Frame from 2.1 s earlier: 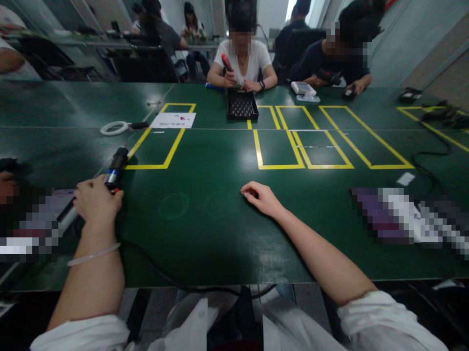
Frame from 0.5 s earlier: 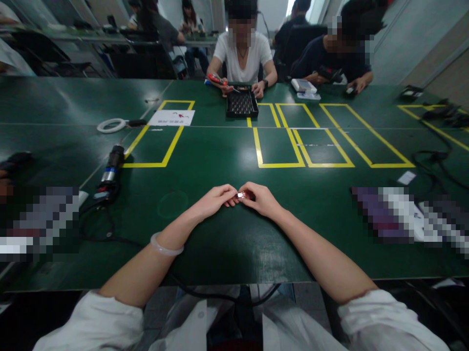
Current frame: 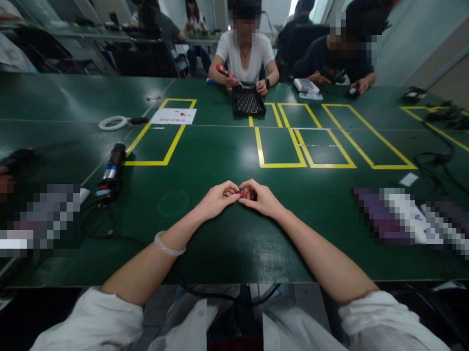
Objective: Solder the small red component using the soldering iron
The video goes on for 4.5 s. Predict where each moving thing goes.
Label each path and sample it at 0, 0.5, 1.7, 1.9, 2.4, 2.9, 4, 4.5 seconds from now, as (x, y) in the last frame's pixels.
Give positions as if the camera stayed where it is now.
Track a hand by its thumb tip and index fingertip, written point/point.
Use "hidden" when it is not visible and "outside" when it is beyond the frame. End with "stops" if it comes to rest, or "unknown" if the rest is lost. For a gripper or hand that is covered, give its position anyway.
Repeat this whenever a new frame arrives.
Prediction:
black corded soldering tool with blue band: (112, 170) (112, 170) (112, 170) (112, 170) (112, 170) (117, 167) (224, 168) (240, 174)
left hand: (242, 196)/(239, 194) (242, 198)/(239, 193) (238, 199)/(238, 193) (237, 194)/(237, 191) (146, 169)/(125, 161) (140, 180)/(116, 177) (227, 193)/(224, 169) (238, 200)/(239, 175)

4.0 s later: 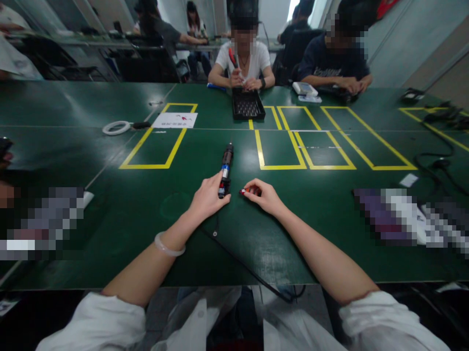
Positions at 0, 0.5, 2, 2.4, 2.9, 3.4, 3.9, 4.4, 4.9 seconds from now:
black corded soldering tool with blue band: (226, 171) (241, 176) (227, 170) (166, 170) (124, 173) (126, 165) (124, 173) stops
left hand: (228, 195)/(225, 171) (240, 202)/(240, 177) (221, 192)/(218, 172) (168, 188)/(157, 173) (131, 190)/(114, 180) (142, 179)/(135, 178) (242, 194)/(244, 183) (239, 189)/(240, 195) (243, 197)/(241, 194)

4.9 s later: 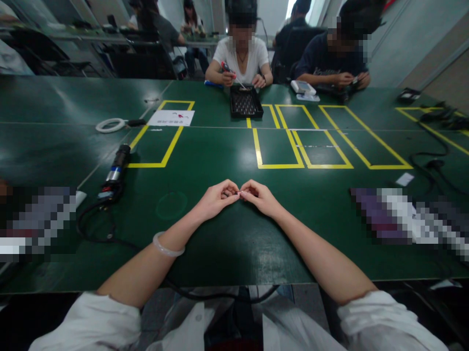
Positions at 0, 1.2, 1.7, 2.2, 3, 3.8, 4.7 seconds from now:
black corded soldering tool with blue band: (116, 172) (116, 172) (115, 172) (153, 170) (237, 173) (238, 174) (176, 172)
left hand: (240, 197)/(238, 194) (196, 178)/(194, 169) (120, 195)/(112, 188) (168, 193)/(155, 178) (235, 201)/(234, 182) (240, 198)/(234, 180) (176, 192)/(165, 178)

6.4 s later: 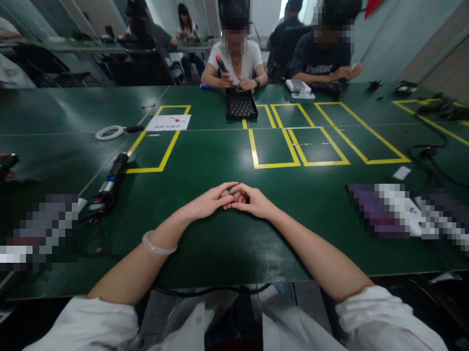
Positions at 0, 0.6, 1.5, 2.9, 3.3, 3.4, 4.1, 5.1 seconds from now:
black corded soldering tool with blue band: (111, 181) (111, 181) (111, 181) (111, 182) (137, 176) (152, 175) (230, 174) (233, 174)
left hand: (235, 197)/(239, 185) (232, 197)/(232, 200) (233, 201)/(231, 197) (116, 205)/(107, 198) (155, 197)/(138, 187) (163, 197)/(148, 185) (230, 199)/(226, 182) (237, 197)/(230, 182)
right hand: (232, 206)/(231, 196) (234, 202)/(234, 198) (234, 201)/(234, 196) (235, 201)/(235, 196) (235, 200)/(235, 196) (235, 199)/(235, 195) (239, 194)/(243, 190) (239, 193)/(237, 193)

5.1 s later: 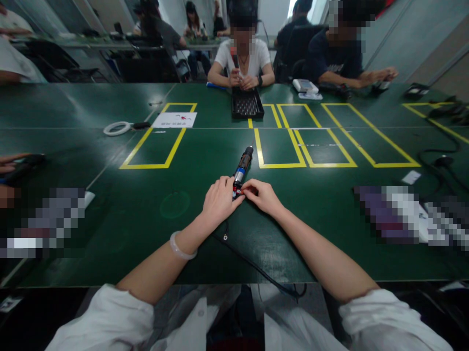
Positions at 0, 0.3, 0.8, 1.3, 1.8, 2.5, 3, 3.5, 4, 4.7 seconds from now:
black corded soldering tool with blue band: (240, 173) (242, 172) (202, 174) (127, 180) (113, 182) stops
left hand: (242, 196)/(235, 181) (241, 193)/(236, 177) (201, 196)/(196, 177) (130, 197)/(120, 185) (118, 203)/(103, 199) (220, 182)/(224, 175) (236, 189)/(239, 192) (240, 196)/(238, 195) stops
right hand: (245, 192)/(242, 192) (245, 194)/(243, 192) (246, 194)/(243, 194) (245, 195)/(242, 195) (245, 195)/(242, 195) (244, 195)/(240, 190) (240, 200)/(241, 196) (238, 201)/(239, 193) (240, 197)/(240, 192) (241, 197)/(241, 194)

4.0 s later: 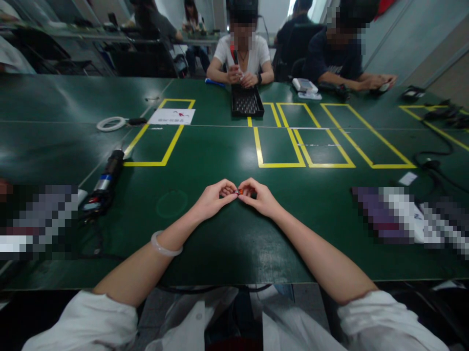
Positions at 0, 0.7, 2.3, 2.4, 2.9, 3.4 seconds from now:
black corded soldering tool with blue band: (106, 179) (106, 179) hidden (169, 171) (241, 171) (243, 173)
right hand: (239, 197)/(239, 192) (240, 197)/(240, 194) (239, 197)/(239, 193) (239, 197)/(240, 193) (246, 193)/(248, 189) (245, 196)/(244, 194)

